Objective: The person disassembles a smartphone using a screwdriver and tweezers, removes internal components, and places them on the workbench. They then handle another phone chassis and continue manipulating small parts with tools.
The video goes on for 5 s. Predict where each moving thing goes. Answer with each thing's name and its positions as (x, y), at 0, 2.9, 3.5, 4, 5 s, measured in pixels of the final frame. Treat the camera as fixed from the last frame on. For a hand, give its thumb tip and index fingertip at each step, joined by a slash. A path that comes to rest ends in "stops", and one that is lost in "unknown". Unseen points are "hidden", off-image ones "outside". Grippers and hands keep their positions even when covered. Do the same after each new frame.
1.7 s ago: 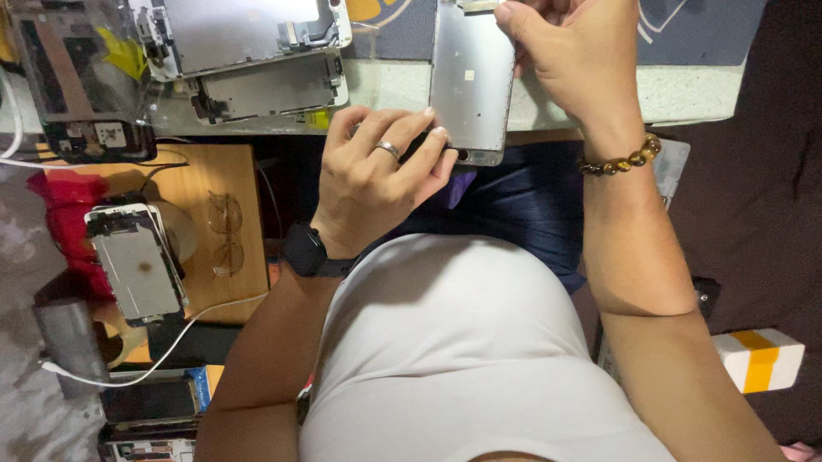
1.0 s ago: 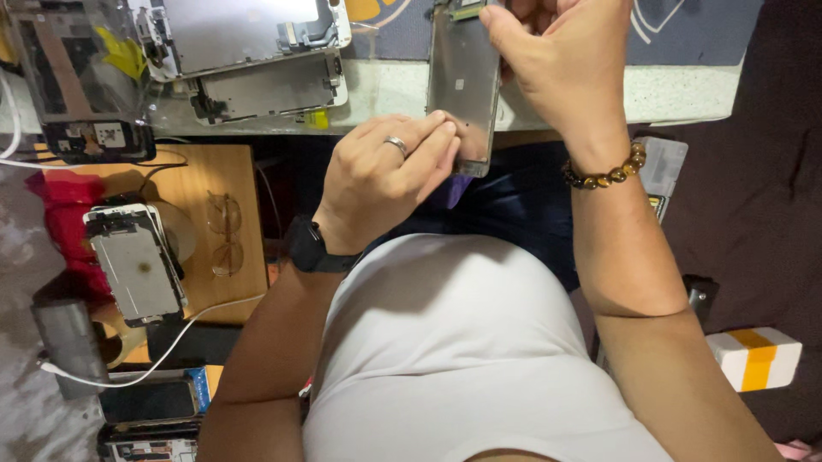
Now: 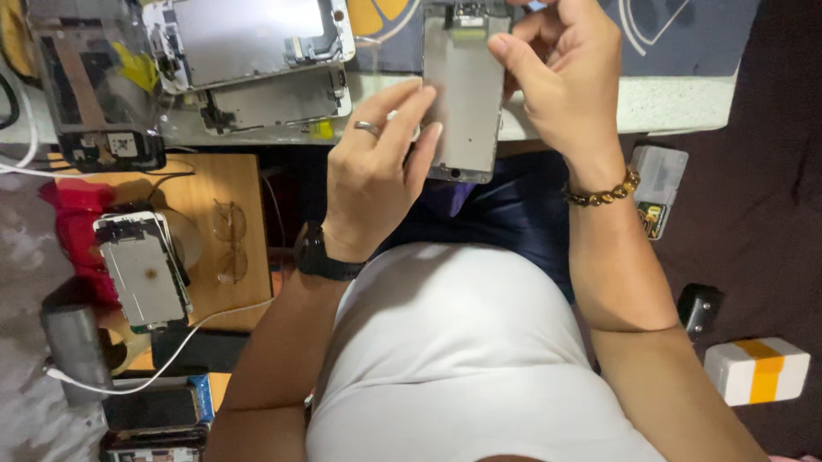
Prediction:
black-framed phone display with silver back: (462, 92) (438, 71) (447, 47) (454, 50) (454, 52)
metal precision knife: hidden outside (578, 183) (526, 202) (497, 214)
left hand: (433, 124)/(423, 92) outside outside outside outside
right hand: (499, 42)/(513, 12) outside (523, 163)/(533, 146) (483, 170)/(492, 158) (465, 171)/(465, 164)

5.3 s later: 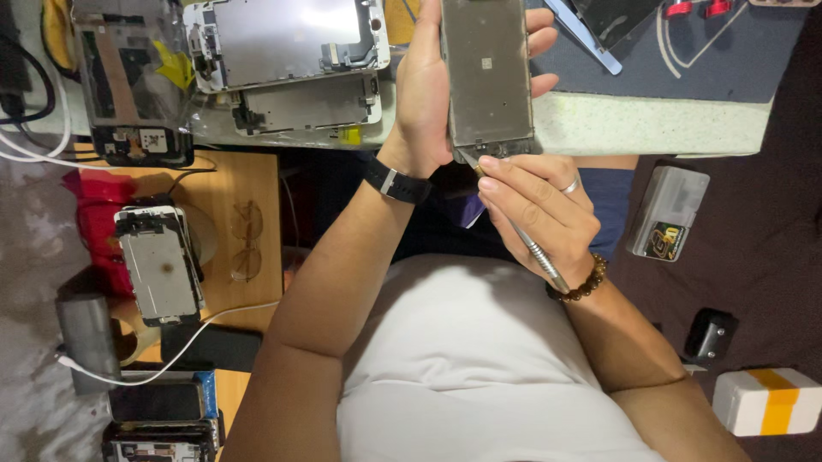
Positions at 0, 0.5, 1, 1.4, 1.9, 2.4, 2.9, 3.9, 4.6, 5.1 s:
black-framed phone display with silver back: (488, 64) (489, 67) (491, 71) (495, 70) (508, 76) (513, 77) (513, 76) (510, 79) (509, 75) (504, 77)
metal precision knife: (516, 228) (520, 228) (538, 216) (519, 238) (594, 216) (592, 223) (556, 244) (566, 235) (585, 232) (560, 244)
left hand: outside (429, 1)/(525, 2) outside/(532, 13) (431, 4)/(526, 9) (450, 12)/outside (464, 16)/outside (467, 19)/outside (466, 18)/outside (450, 16)/outside (448, 13)/outside
right hand: (482, 190)/(486, 180) (482, 190)/(487, 176) (489, 185)/(494, 170) (492, 181)/(491, 180) (541, 176)/(548, 160) (542, 178)/(547, 165) (528, 187)/(537, 176) (533, 191)/(542, 178) (539, 189)/(547, 178) (523, 194)/(532, 183)

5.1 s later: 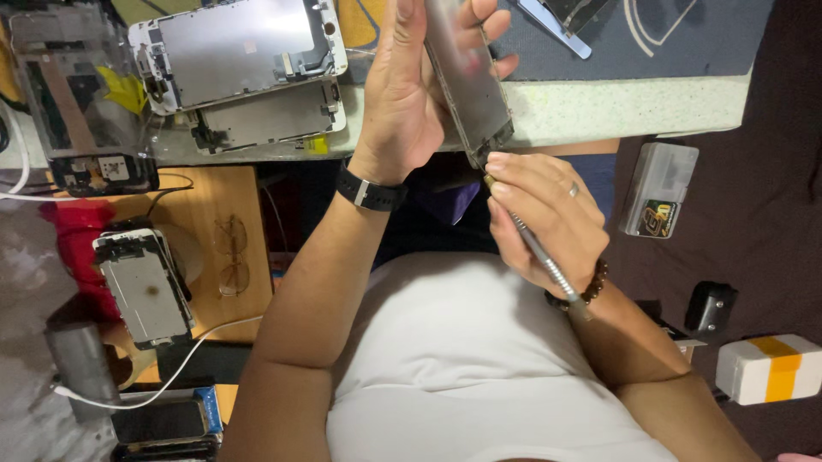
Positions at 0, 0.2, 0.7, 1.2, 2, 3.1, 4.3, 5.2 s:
black-framed phone display with silver back: (466, 72) (466, 73) (462, 68) (457, 73) (464, 65) (486, 82) (490, 85) (497, 88)
metal precision knife: (533, 244) (524, 252) (550, 220) (527, 221) (599, 175) (717, 49) (707, 70) (706, 75)
left hand: (399, 11)/outside (397, 12)/outside (384, 8)/outside (385, 8)/(487, 1) outside outside/(530, 7) (427, 4)/(539, 13) (446, 21)/(535, 24)
right hand: (494, 194)/(500, 183) (488, 194)/(493, 187) (507, 182)/(517, 171) (484, 189)/(494, 178) (546, 151)/(551, 136) (669, 26)/(647, 25) (635, 37)/(636, 21) (636, 45)/(636, 36)

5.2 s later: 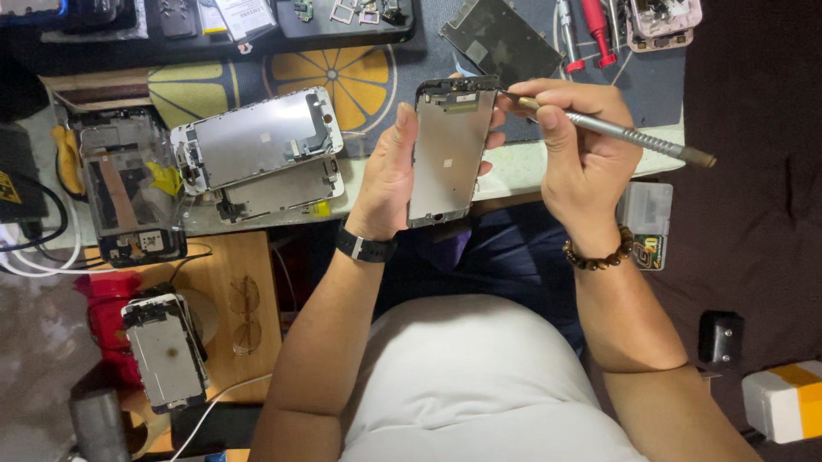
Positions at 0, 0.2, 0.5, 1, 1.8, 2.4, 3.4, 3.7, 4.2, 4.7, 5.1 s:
metal precision knife: (604, 127) (612, 112) (614, 93) (591, 150) (546, 181) (576, 142) (563, 163) (558, 162) (585, 138) (593, 130) (575, 153)
left hand: (400, 111)/(476, 101) (393, 109)/(476, 98) (393, 102)/(477, 106) (391, 94)/(463, 88) (390, 92)/(464, 88) (386, 91)/(465, 88) (388, 95)/(463, 92) (387, 98)/(465, 90) (389, 99)/(465, 94) (395, 98)/(469, 96) (397, 99)/(470, 93)
right hand: (544, 112)/(548, 104) (551, 105)/(549, 99) (562, 90)/(552, 93) (534, 137)/(534, 131) (497, 153)/(509, 134) (537, 129)/(529, 124) (512, 138)/(520, 125) (506, 137)/(515, 123) (536, 121)/(535, 111) (549, 114)/(540, 107) (528, 126)/(532, 119)

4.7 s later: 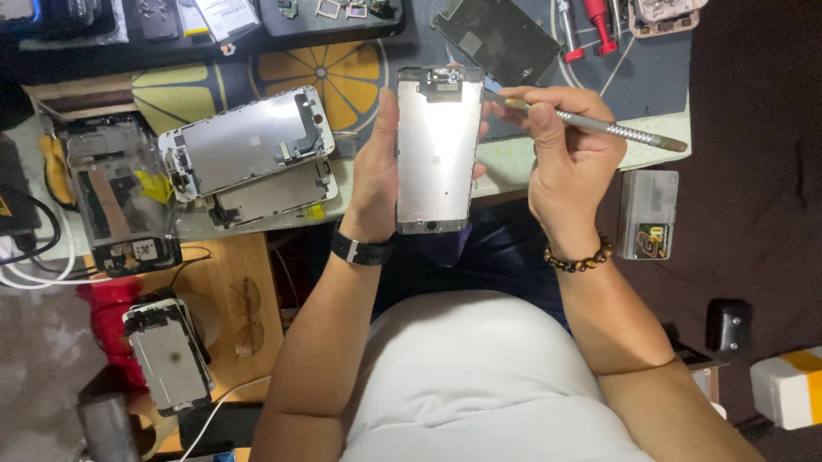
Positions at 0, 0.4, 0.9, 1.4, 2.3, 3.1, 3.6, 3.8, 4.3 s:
black-framed phone display with silver back: (437, 150) (438, 149) (435, 151) (437, 153) (437, 154) (432, 145) (405, 142) (409, 140) (411, 126)
metal precision knife: (584, 122) (567, 147) (573, 111) (564, 106) (579, 124) (635, 58) hidden hidden hidden
left hand: (380, 96)/(457, 91) (381, 97)/(458, 87) (377, 93)/(459, 94) (384, 89)/(467, 100) (383, 91)/(470, 90) (373, 88)/(443, 74) (382, 103)/(391, 78) (386, 113)/(365, 65) (364, 100)/(355, 57)
right hand: (538, 107)/(530, 99) (517, 120)/(522, 112) (545, 103)/(534, 97) (545, 98)/(525, 95) (536, 110)/(530, 97) (568, 80)/(578, 76) (508, 26)/(524, 16) (514, 19)/(523, 12) (473, 97)/(465, 100)

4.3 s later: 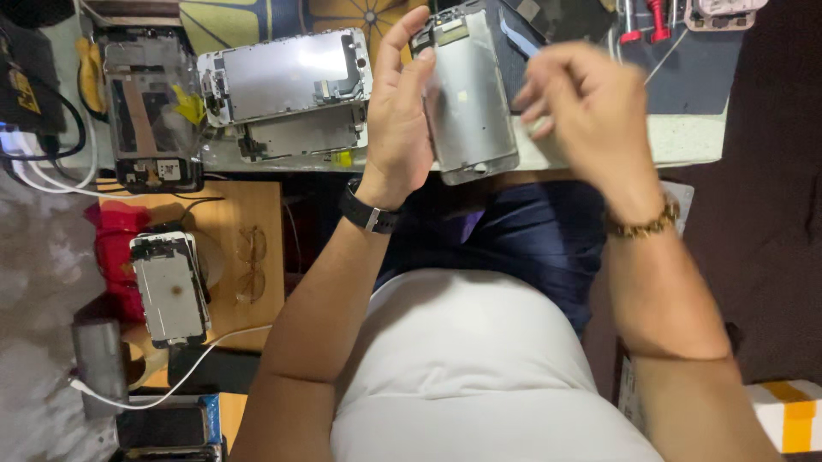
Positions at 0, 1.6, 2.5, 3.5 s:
black-framed phone display with silver back: (467, 92) (456, 100) (140, 244) (160, 277)
left hand: (426, 56)/(424, 9) (446, 95)/(450, 36) (137, 252)/(136, 226) (207, 283)/(121, 277)
right hand: (540, 72)/(529, 74) (495, 173)/(485, 139) (517, 135)/(517, 122) (502, 141)/(508, 125)

